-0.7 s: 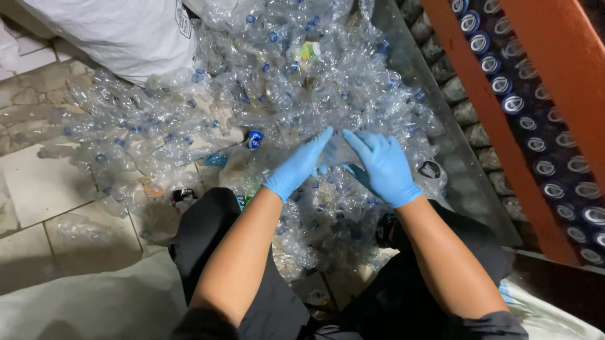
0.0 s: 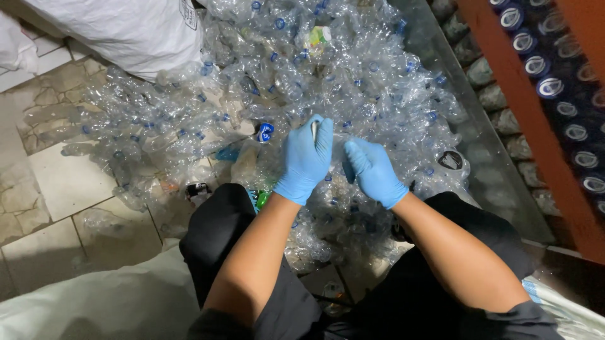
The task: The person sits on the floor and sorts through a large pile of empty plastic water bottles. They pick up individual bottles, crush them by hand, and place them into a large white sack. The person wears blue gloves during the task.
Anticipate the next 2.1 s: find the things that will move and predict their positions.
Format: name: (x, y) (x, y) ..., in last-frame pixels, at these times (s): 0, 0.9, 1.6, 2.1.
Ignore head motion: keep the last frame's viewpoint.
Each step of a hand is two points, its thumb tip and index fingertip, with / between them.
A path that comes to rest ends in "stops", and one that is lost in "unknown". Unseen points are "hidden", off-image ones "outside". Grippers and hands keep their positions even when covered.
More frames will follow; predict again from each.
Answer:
clear plastic bottle: (338, 154) (368, 182) outside outside
left hand: (328, 118)/(323, 142) (373, 175)/(361, 171) (364, 207)/(383, 192) (331, 194)/(341, 158)
right hand: (343, 145)/(344, 171) (370, 161)/(365, 177) outside outside

